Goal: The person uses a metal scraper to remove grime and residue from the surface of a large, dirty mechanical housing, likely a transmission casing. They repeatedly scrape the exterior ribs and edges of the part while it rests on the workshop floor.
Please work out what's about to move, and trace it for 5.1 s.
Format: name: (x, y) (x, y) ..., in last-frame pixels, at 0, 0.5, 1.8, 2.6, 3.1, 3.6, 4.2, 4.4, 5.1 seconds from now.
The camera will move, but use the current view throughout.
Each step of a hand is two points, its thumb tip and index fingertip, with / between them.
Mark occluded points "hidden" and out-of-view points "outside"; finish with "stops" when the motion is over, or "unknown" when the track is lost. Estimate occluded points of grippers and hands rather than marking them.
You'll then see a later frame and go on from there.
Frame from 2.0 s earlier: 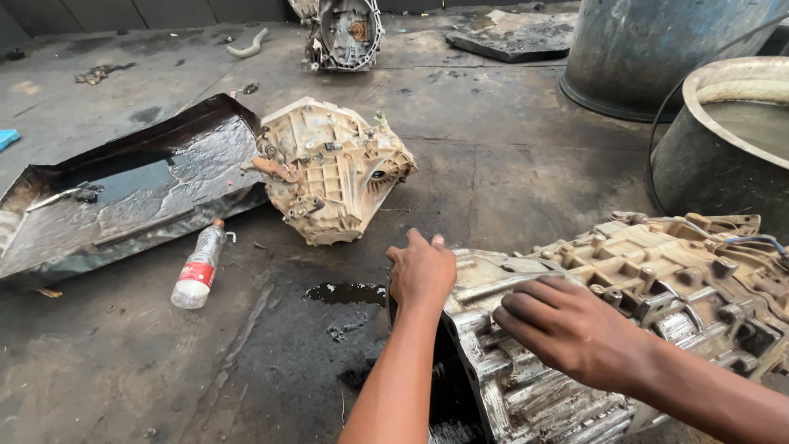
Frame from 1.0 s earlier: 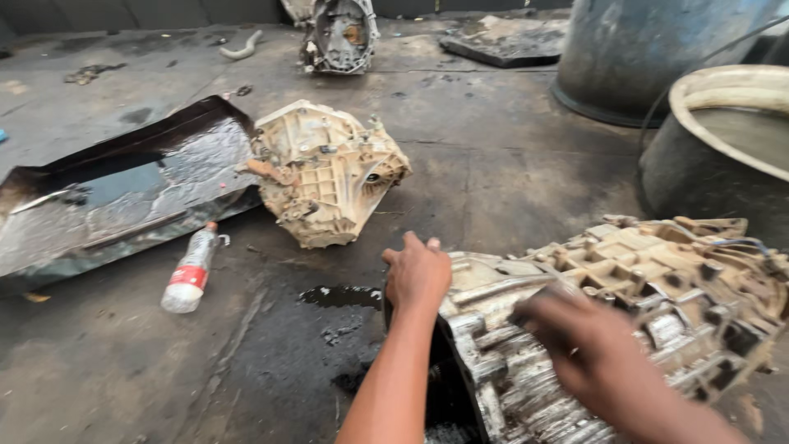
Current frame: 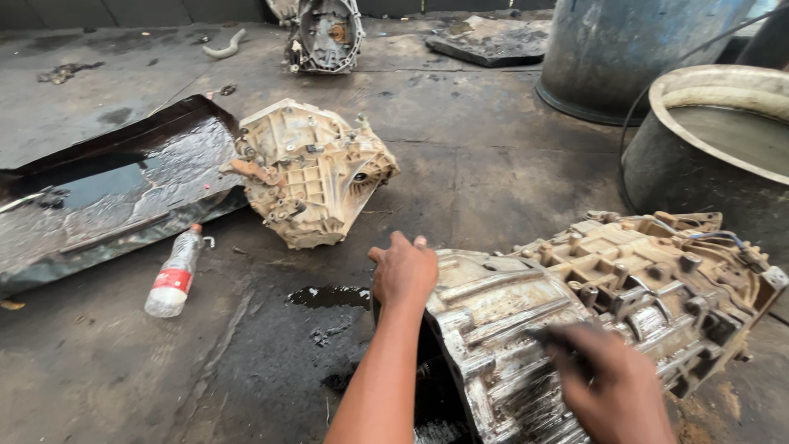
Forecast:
flat metal scraper blade: (547, 338) (630, 442) (519, 384) (513, 400) (478, 409) (497, 372) (489, 373) hidden hidden
right hand: (549, 355)/(543, 331) (631, 420)/(625, 382) (546, 411)/(535, 379) (521, 412)/(513, 389) (476, 426)/(494, 402) (512, 402)/(495, 375) (517, 405)/(499, 371) (513, 405)/(499, 370) (501, 407)/(484, 377)

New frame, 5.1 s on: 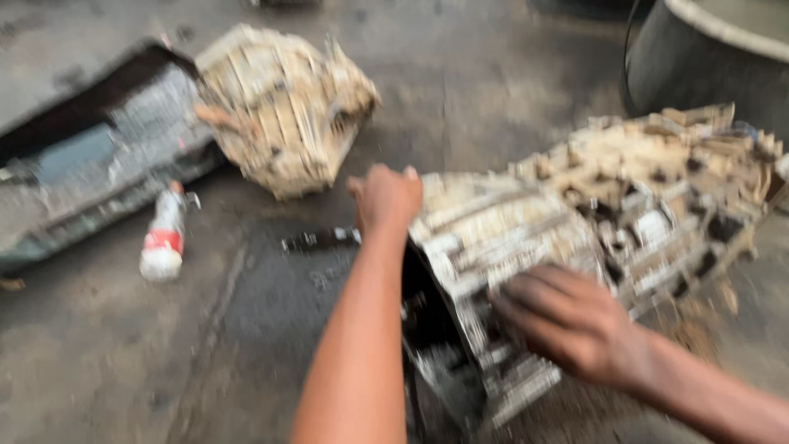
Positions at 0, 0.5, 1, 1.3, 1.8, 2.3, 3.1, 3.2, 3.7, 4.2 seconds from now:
flat metal scraper blade: hidden hidden hidden hidden (485, 311) (509, 294) (513, 277) (498, 277) (494, 265) (482, 275)
left hand: (412, 173)/(386, 180) (419, 173)/(394, 184) (417, 159)/(398, 177) (426, 164)/(399, 177) (411, 187)/(387, 197) (414, 182)/(390, 195) (411, 180)/(390, 196) (412, 181)/(391, 197) (404, 176)/(387, 196) (403, 177)/(388, 195)
right hand: (502, 327)/(482, 299) (534, 339)/(510, 308) (507, 314)/(499, 293) (436, 293)/(424, 261) (504, 331)/(494, 303) (519, 317)/(531, 295) (512, 317)/(525, 296) (495, 311)/(498, 295) (497, 303)/(510, 281) (484, 311)/(494, 289)

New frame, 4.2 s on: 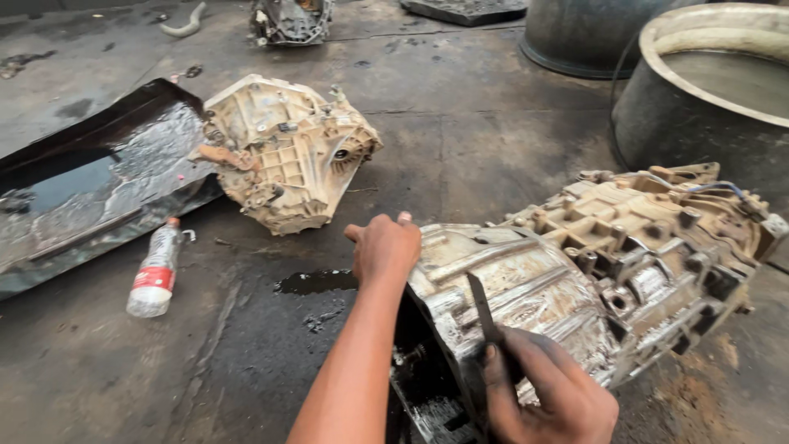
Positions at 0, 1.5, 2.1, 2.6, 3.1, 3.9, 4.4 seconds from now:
flat metal scraper blade: (485, 316) (517, 332) (517, 338) (514, 331) (499, 322) (487, 356) (494, 311)
right hand: (487, 352)/(497, 330) (516, 365)/(521, 339) (512, 356)/(512, 340) (513, 358)/(525, 333) (493, 348)/(495, 333) (491, 358)/(492, 338) (498, 348)/(511, 329)

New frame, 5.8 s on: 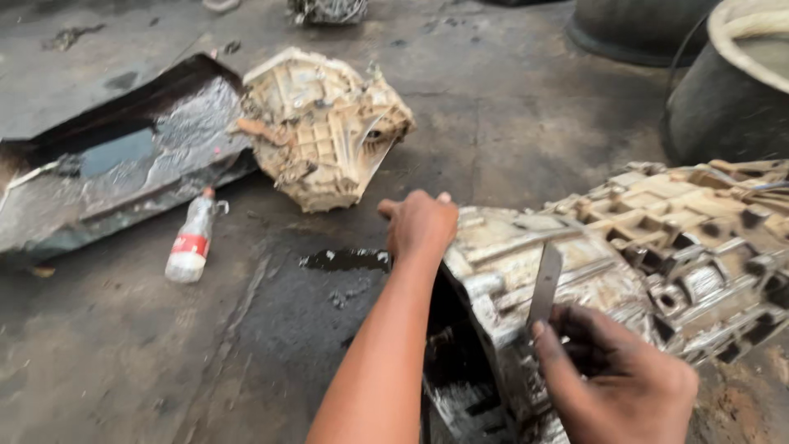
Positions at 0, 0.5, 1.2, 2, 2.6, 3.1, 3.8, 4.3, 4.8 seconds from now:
flat metal scraper blade: (542, 294) (542, 307) (538, 311) (545, 311) (567, 310) (540, 340) (570, 335) (539, 398) (538, 403)
left hand: (440, 194)/(419, 210) (441, 196)/(420, 213) (441, 196)/(423, 212) (439, 196)/(419, 212) (440, 198)/(418, 212) (441, 197)/(419, 210) (437, 197)/(413, 208) (436, 198)/(410, 205) (434, 201)/(404, 204)
right hand: (536, 327)/(548, 301) (535, 340)/(549, 318) (536, 353)/(553, 333) (534, 346)/(547, 329) (561, 346)/(576, 328) (536, 353)/(550, 336) (556, 364)/(566, 357) (562, 423)/(565, 408) (553, 419)/(551, 408)

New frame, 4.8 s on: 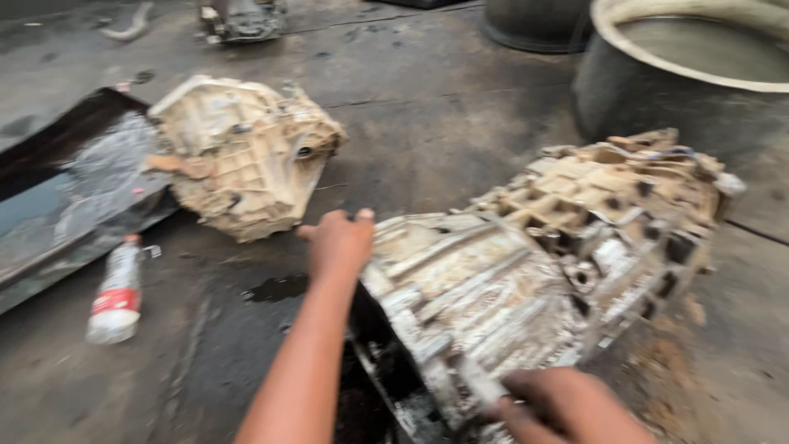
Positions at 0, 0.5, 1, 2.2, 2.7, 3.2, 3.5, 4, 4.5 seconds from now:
flat metal scraper blade: (486, 387) (522, 409) (488, 401) (507, 371) (512, 395) (488, 391) (508, 391) (501, 399) (510, 385)
right hand: (499, 400)/(499, 389) (539, 426)/(536, 410) (505, 412)/(517, 425) (516, 401)/(513, 386) (523, 401)/(509, 383) (515, 408)/(508, 388) (518, 407)/(507, 395) (515, 414)/(507, 393) (518, 408)/(514, 385)

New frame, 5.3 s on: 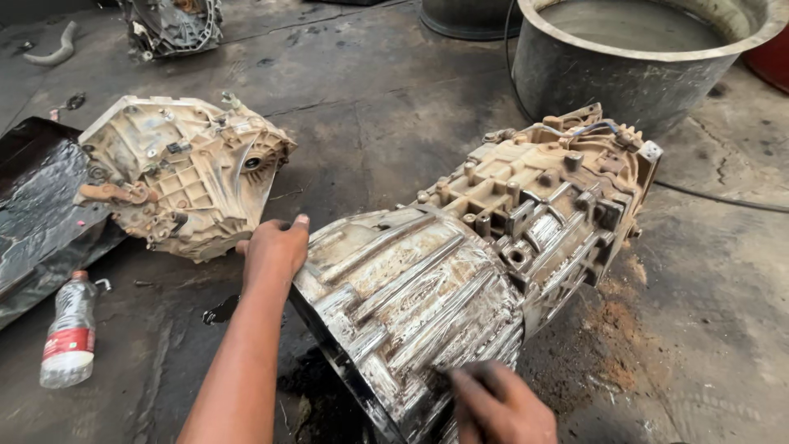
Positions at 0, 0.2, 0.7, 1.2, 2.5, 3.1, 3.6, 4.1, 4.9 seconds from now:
flat metal scraper blade: (445, 372) (428, 382) (442, 363) (463, 338) (478, 344) (471, 358) (457, 374) (457, 366) (450, 395)
right hand: (461, 393)/(451, 374) (459, 393)/(445, 373) (472, 367)/(461, 354) (486, 354)/(481, 334) (485, 370)/(482, 351) (480, 385)/(458, 354) (466, 380)/(467, 361) (458, 378)/(465, 365) (446, 411)/(450, 406)

